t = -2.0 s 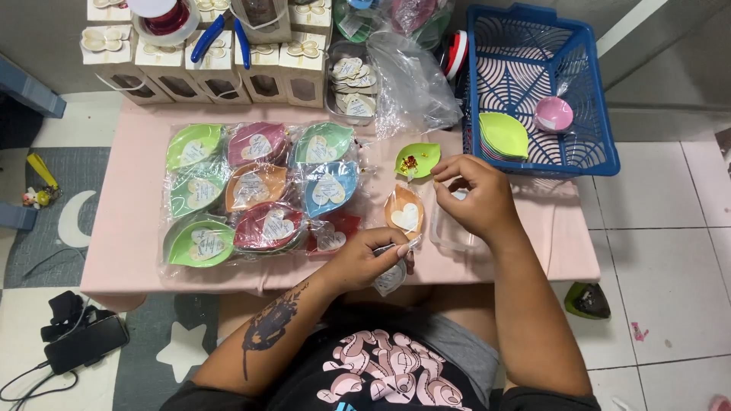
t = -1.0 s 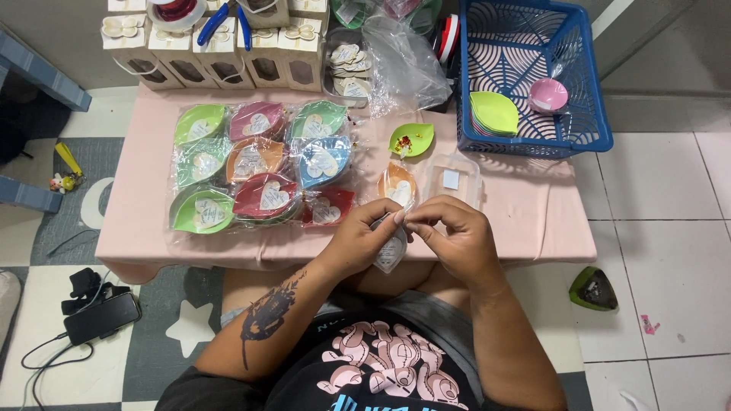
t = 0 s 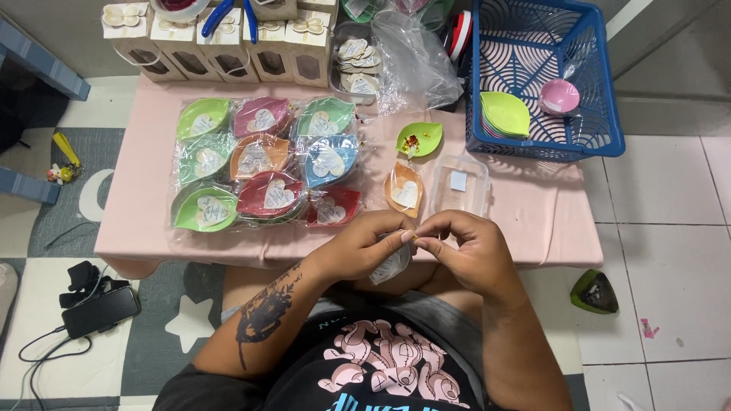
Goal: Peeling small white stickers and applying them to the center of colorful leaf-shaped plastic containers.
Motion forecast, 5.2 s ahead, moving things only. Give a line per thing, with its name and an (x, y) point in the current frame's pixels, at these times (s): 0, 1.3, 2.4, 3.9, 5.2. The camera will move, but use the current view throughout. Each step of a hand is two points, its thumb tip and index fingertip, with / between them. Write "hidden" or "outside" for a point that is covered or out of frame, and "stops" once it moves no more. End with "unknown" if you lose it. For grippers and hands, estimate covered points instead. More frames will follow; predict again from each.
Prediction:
small gold twist tie: (412, 237) (417, 241) (422, 230) (430, 233) (413, 239)
left hand: (411, 233)/(412, 243) (416, 232)/(416, 232) (418, 230)/(421, 223) (417, 234)/(428, 231) (414, 245)/(415, 241)
right hand: (413, 242)/(412, 233) (423, 238)/(418, 235) (420, 236)/(423, 231) (430, 230)/(429, 229) (415, 233)/(412, 234)

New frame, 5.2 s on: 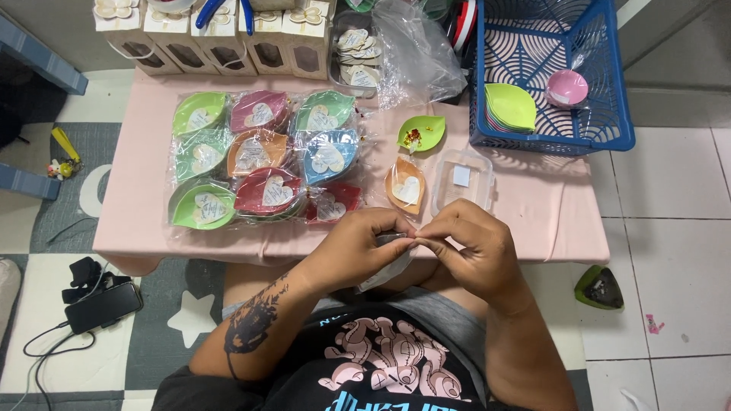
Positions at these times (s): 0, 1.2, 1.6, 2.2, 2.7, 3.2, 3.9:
white leaf dish in clear wrapper: (387, 266) (399, 258) hidden hidden hidden hidden (394, 246)
left hand: (415, 243)/(416, 239) (416, 235)/(417, 228) (413, 238)/(420, 239) (412, 241)/(418, 238) (416, 236)/(419, 236) (416, 231)/(419, 229) (414, 240)/(412, 219)
right hand: (417, 232)/(412, 233) (431, 227)/(436, 221) (419, 241)/(427, 234) (425, 239)/(429, 237) (421, 243)/(430, 246) (426, 233)/(430, 234) (418, 231)/(417, 226)

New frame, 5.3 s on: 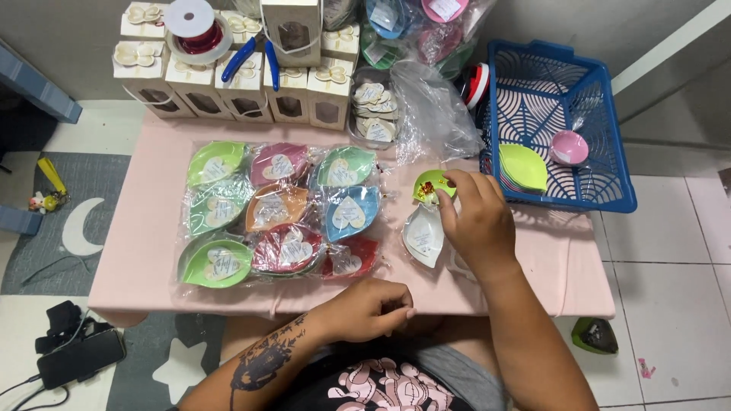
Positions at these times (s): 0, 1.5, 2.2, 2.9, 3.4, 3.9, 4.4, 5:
pile of clear plastic bags: (434, 114) (466, 96) (469, 97) (468, 98) (470, 104) stops
single clear plastic bag: hidden hidden hidden hidden (470, 230) (467, 274) (436, 265) (423, 266)
left hand: (412, 312)/(403, 318) (406, 309)/(400, 312) (405, 310)/(398, 313) (405, 309)/(399, 312) (406, 310)/(403, 309) (444, 280)/(443, 277) (447, 284)/(436, 256) (425, 258)/(411, 244)
right hand: (442, 192)/(448, 177) (437, 164)/(425, 156) (433, 151)/(424, 139) (436, 151)/(433, 158) (468, 206)/(466, 198) (486, 265)/(496, 224) (449, 272)/(450, 270) (466, 288)/(458, 274)

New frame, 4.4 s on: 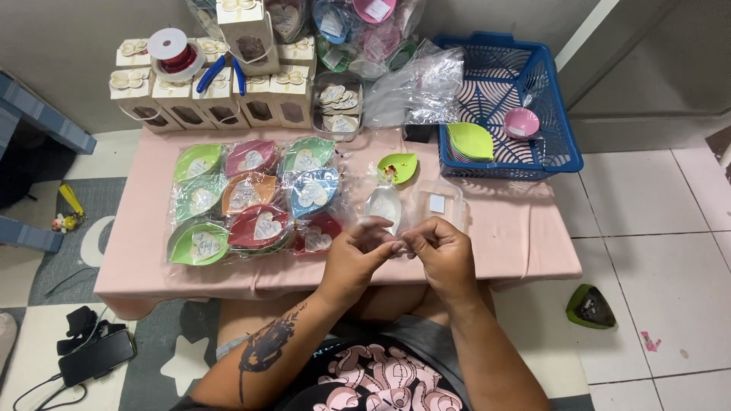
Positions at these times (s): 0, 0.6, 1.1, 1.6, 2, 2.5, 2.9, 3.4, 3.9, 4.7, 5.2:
single clear plastic bag: (392, 228) (374, 226) (378, 229) (381, 229) (373, 227) (365, 230) (357, 227) (385, 237) (390, 237) (365, 212) (374, 205)
left hand: (402, 243)/(393, 221) (378, 221)/(368, 212) (393, 241)/(376, 215) (357, 223)/(369, 227) (348, 213)/(356, 216) (360, 246)/(352, 178) (346, 222)/(349, 176) (380, 248)/(381, 194) (380, 243)/(384, 196) (354, 203)/(349, 167) (355, 199)/(360, 166)
right hand: (403, 232)/(406, 233) (408, 237)/(402, 227) (405, 232)/(405, 230) (414, 231)/(411, 235) (423, 236)/(400, 225) (414, 243)/(384, 222) (361, 293)/(362, 256) (360, 299)/(365, 250) (362, 292)/(363, 243) (499, 137)/(504, 123) (495, 139)/(499, 139)

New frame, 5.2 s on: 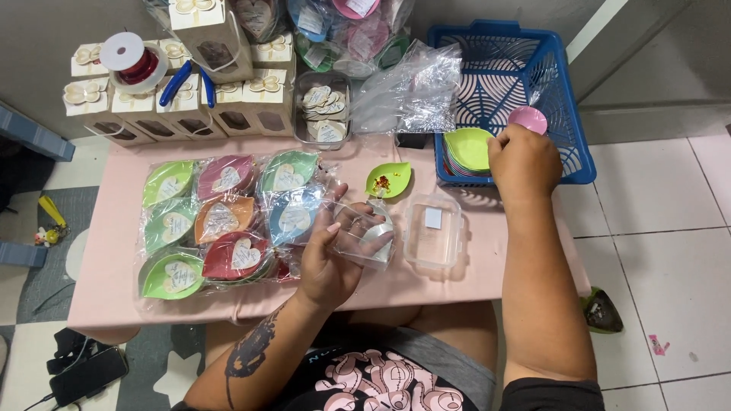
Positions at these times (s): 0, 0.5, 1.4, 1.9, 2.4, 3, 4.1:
single clear plastic bag: (359, 233) (355, 234) (371, 258) (394, 261) (369, 272) (352, 273) (354, 271)
lime green leaf dish: (469, 148) (457, 208) (364, 260) (387, 262) (361, 276) (335, 272) (339, 272)
left hand: (337, 229)/(343, 187) (332, 232)/(332, 189) (355, 261)/(349, 226) (368, 256)/(378, 237) (361, 268)/(366, 237) (335, 265)/(358, 248) (338, 260)/(366, 251)
right hand: (495, 146)/(499, 145) (484, 192)/(485, 185) (403, 263)/(423, 237) (429, 241)/(446, 229) (388, 214)/(380, 204) (345, 126)/(334, 126) (338, 126)/(341, 129)

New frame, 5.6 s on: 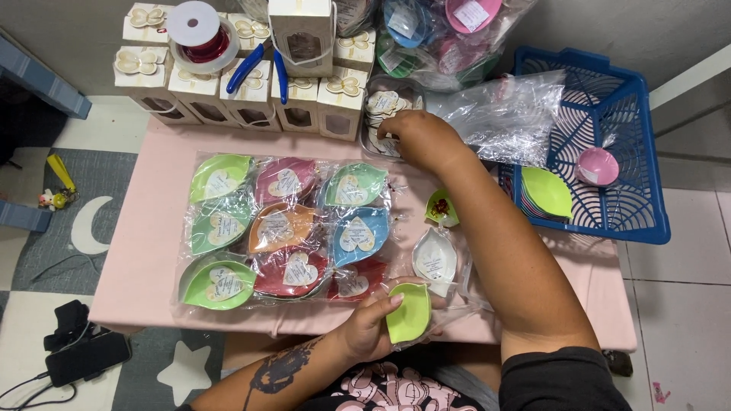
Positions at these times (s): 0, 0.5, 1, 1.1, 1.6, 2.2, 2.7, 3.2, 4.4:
single clear plastic bag: (415, 313) (415, 312) (415, 312) (415, 313) (418, 308) (429, 319) (439, 336) (432, 340) (421, 320)
lime green leaf dish: (408, 314) (408, 313) (408, 313) (408, 314) (409, 308) (421, 320) (424, 328) (424, 343) (416, 317)
white heart-shaped label: hidden hidden hidden (396, 129) (424, 156) (476, 304) (424, 329) (421, 348) (419, 327)
left hand: (401, 300)/(425, 287) (402, 301)/(423, 287) (402, 301)/(422, 287) (402, 301)/(423, 288) (402, 297)/(421, 277) (408, 311)/(426, 276) (416, 314)/(430, 287) (419, 319)/(425, 291) (439, 339)/(406, 283)
right hand: (409, 147)/(381, 140) (408, 148)/(385, 141) (398, 141)/(398, 136) (399, 139)/(399, 136) (444, 158)/(444, 149) (495, 305)/(497, 295) (491, 314)/(460, 322) (462, 334)/(452, 325) (441, 351)/(446, 315)

